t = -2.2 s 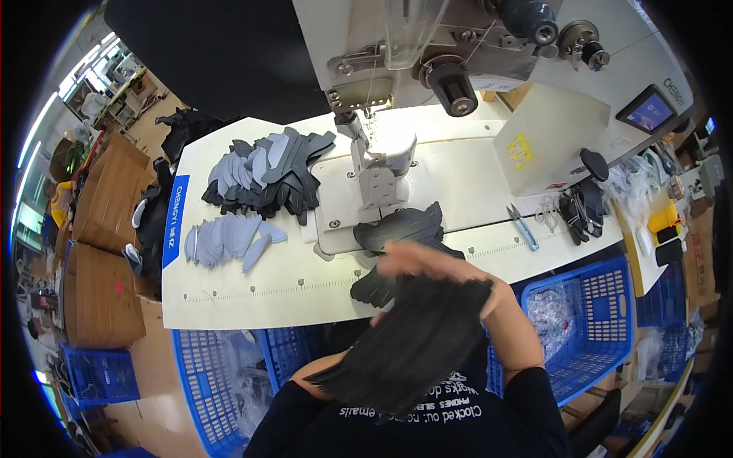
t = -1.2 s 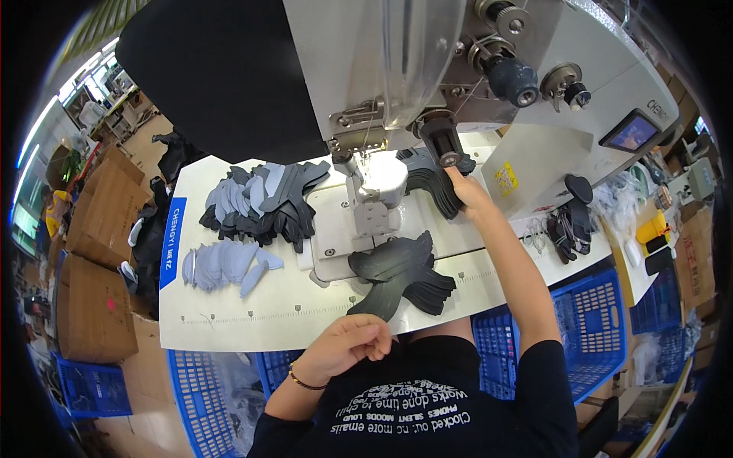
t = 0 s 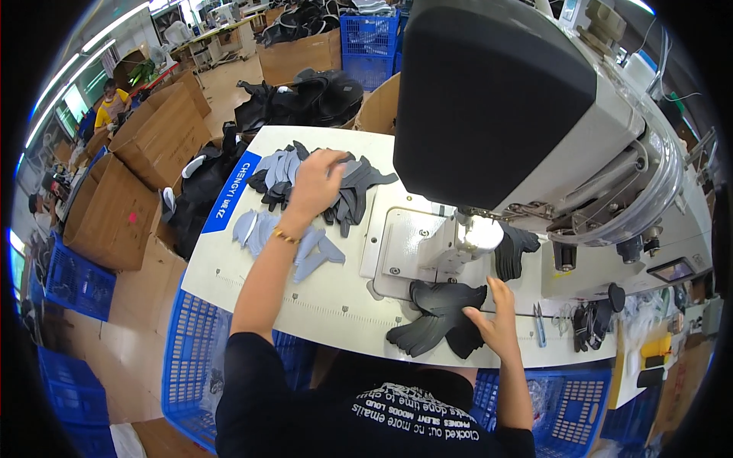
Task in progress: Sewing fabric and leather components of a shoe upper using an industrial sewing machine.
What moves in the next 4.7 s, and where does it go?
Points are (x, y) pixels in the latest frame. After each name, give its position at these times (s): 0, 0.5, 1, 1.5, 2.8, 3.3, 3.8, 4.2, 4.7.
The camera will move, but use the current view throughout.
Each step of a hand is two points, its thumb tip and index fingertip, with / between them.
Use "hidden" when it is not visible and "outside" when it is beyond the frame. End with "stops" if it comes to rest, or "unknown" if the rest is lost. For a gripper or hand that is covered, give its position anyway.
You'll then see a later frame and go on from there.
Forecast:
black curved shoe upper piece: (447, 298) (444, 298) (456, 301) (467, 291) (467, 315) (467, 316) (431, 285) (403, 318) (425, 291)
light gray fabric piece: (304, 243) (303, 243) (303, 243) (444, 292) (474, 294) (466, 294) hidden hidden hidden
left hand: (346, 169)/(345, 157) (324, 272)/(319, 257) (324, 256)/(320, 248) (427, 278)/(426, 269) (459, 294)/(457, 287) (452, 293)/(448, 288) (439, 239)/(452, 230) (438, 237)/(440, 214) (446, 227)/(451, 212)
right hand: (474, 308)/(494, 279) (460, 310)/(479, 291) (482, 310)/(496, 284) (484, 300)/(490, 288) (487, 310)/(499, 303) (486, 303)/(496, 300) (457, 278)/(464, 264) (455, 283)/(459, 264) (469, 273)/(471, 259)

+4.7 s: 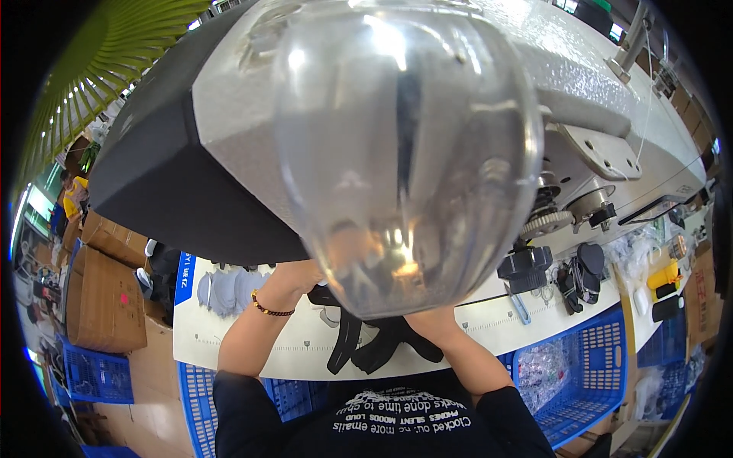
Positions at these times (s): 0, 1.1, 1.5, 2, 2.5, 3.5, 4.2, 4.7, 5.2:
black curved shoe upper piece: (348, 321) (415, 315) (389, 286) (397, 273) (396, 272) (385, 287) (385, 284) (383, 280) (385, 277)
left hand: (354, 250)/(365, 226) (364, 280)/(367, 298) (369, 288)/(369, 313) (364, 277)/(372, 306) (366, 280)/(376, 306) (370, 284)/(368, 308) (370, 267)/(368, 293) (365, 259)/(372, 273) (367, 261)/(372, 271)
right hand: (400, 286)/(396, 271) (427, 273)/(424, 249) (411, 329)/(400, 312) (401, 309)/(386, 294) (401, 313)/(386, 295) (411, 314)/(396, 289) (423, 291)/(416, 281) (422, 277)/(414, 269) (422, 286)/(409, 273)

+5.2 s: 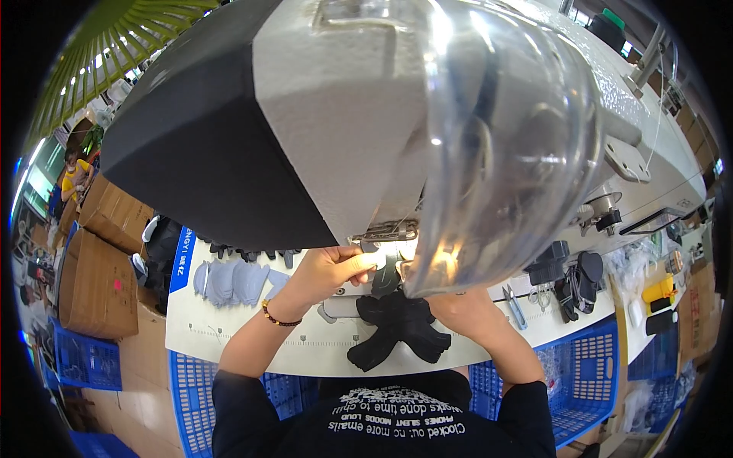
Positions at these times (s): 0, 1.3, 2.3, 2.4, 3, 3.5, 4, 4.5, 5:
black curved shoe upper piece: (388, 275) hidden hidden hidden hidden hidden (292, 240) stops
black curved shoe upper piece: (392, 311) (392, 311) (392, 311) (392, 311) (392, 311) (392, 311) (390, 311) (407, 304) (391, 309)
light gray fabric piece: hidden hidden hidden hidden (249, 281) (249, 281) (249, 281) (250, 278) (335, 306)
left hand: (372, 258)/(376, 268) (364, 237)/(372, 232) (362, 239)/(362, 241) (356, 232)/(362, 237) (363, 235)/(368, 228) (273, 218)/(268, 214) (287, 297)/(275, 282) (264, 284)/(263, 270) (325, 297)/(324, 289)
right hand: (425, 285)/(413, 271) (415, 274)/(410, 257) (420, 278)/(404, 263) (421, 278)/(405, 261) (419, 276)/(410, 269) (451, 278)/(452, 265) (410, 319)/(426, 293) (437, 306)/(446, 275) (421, 308)/(428, 286)

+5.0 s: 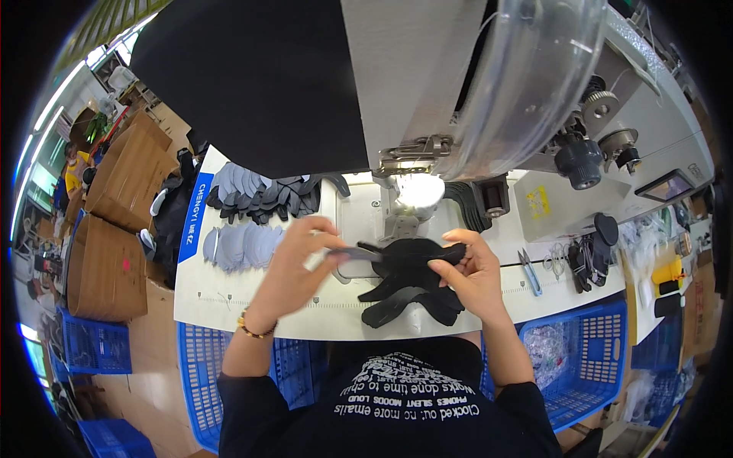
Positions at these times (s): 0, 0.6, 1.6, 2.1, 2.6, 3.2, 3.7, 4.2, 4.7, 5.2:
black curved shoe upper piece: (412, 258) (406, 277) (400, 280) (406, 276) (383, 257) (381, 261) (387, 242) (399, 247) (416, 249) (437, 253)
light gray fabric piece: (353, 254) (408, 251) (403, 253) (402, 253) (359, 220) (362, 213) (365, 206) hidden hidden hidden
left hand: (340, 251)/(339, 242) (394, 264)/(392, 254) (389, 259)/(385, 255) (389, 258)/(386, 255) (385, 202)/(397, 192) (367, 211)/(397, 177) (386, 190)/(394, 170) (380, 198)/(385, 190) (377, 206)/(378, 198) (382, 212)/(387, 212)
right hand: (439, 264)/(446, 241) (427, 263)/(428, 258) (422, 263)/(429, 258) (424, 260)/(436, 255) (417, 246)/(420, 231) (424, 235)/(422, 223) (422, 232)/(423, 217) (435, 228)/(434, 207) (437, 220)/(447, 196) (435, 203)/(446, 169)

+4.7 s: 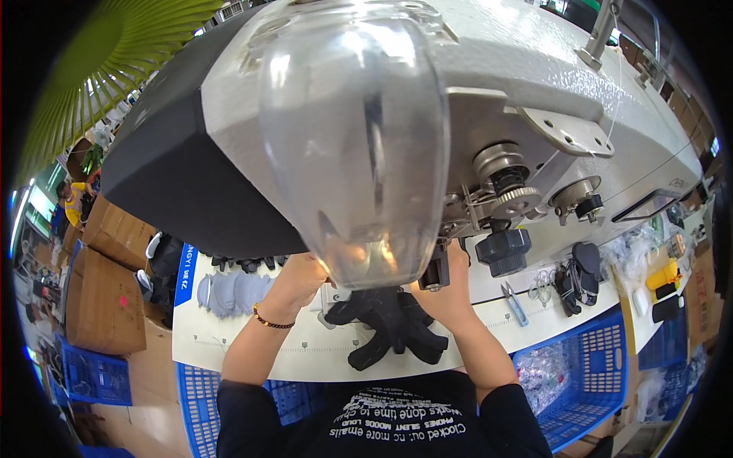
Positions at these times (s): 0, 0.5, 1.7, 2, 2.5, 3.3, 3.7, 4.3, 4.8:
black curved shoe upper piece: (384, 303) (404, 307) (386, 269) (381, 279) (380, 290) (373, 284) (373, 282) hidden hidden
left hand: (352, 258)/(353, 250) (358, 264)/(362, 263) (366, 284)/(372, 301) (365, 284)/(369, 305) (366, 279)/(369, 301) (360, 257)/(367, 273) (363, 260)/(366, 275) (346, 246)/(356, 252) (345, 240)/(356, 230)
right hand: (409, 270)/(416, 246) (406, 254)/(415, 220) (397, 308)/(381, 292) (399, 318)/(389, 299) (401, 297)/(402, 284) (412, 282)/(398, 267) (409, 285)/(400, 272) (409, 276)/(405, 265) (410, 273)/(407, 261)

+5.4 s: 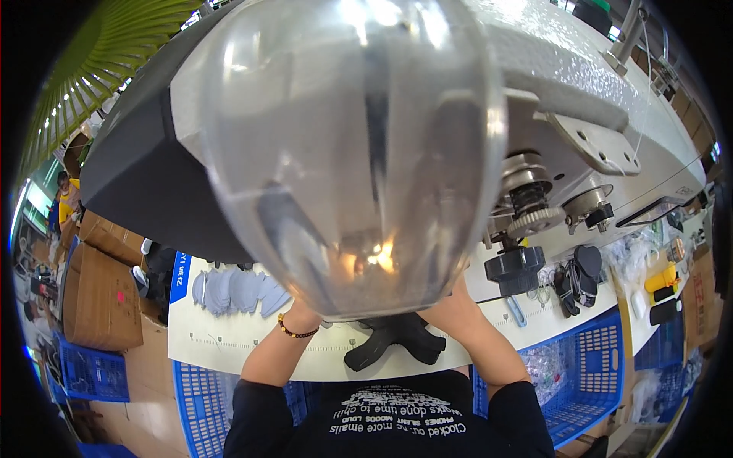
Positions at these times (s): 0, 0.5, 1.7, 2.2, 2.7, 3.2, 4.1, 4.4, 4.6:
black curved shoe upper piece: (389, 322) (389, 322) (379, 318) (352, 331) (351, 345) (351, 347) (360, 344) (359, 331) (340, 305)
light gray fabric piece: hidden hidden (240, 285) (352, 321) (366, 312) (366, 314) (363, 315) (358, 291) (334, 278)
left hand: (353, 264)/(354, 247) (355, 246)/(361, 240) (262, 291)/(259, 282) (341, 321)/(336, 316) (356, 319)/(355, 306) (354, 319)/(354, 311) (350, 316)/(350, 310) (367, 298)/(363, 292) (358, 259)/(360, 256)
right hand: (404, 275)/(398, 261) (409, 273)/(394, 259) (422, 318)/(422, 302) (403, 314)/(399, 308) (392, 318)/(393, 310) (389, 322)/(393, 314) (390, 316)/(399, 312) (387, 299)/(392, 296) (380, 294)/(388, 284)

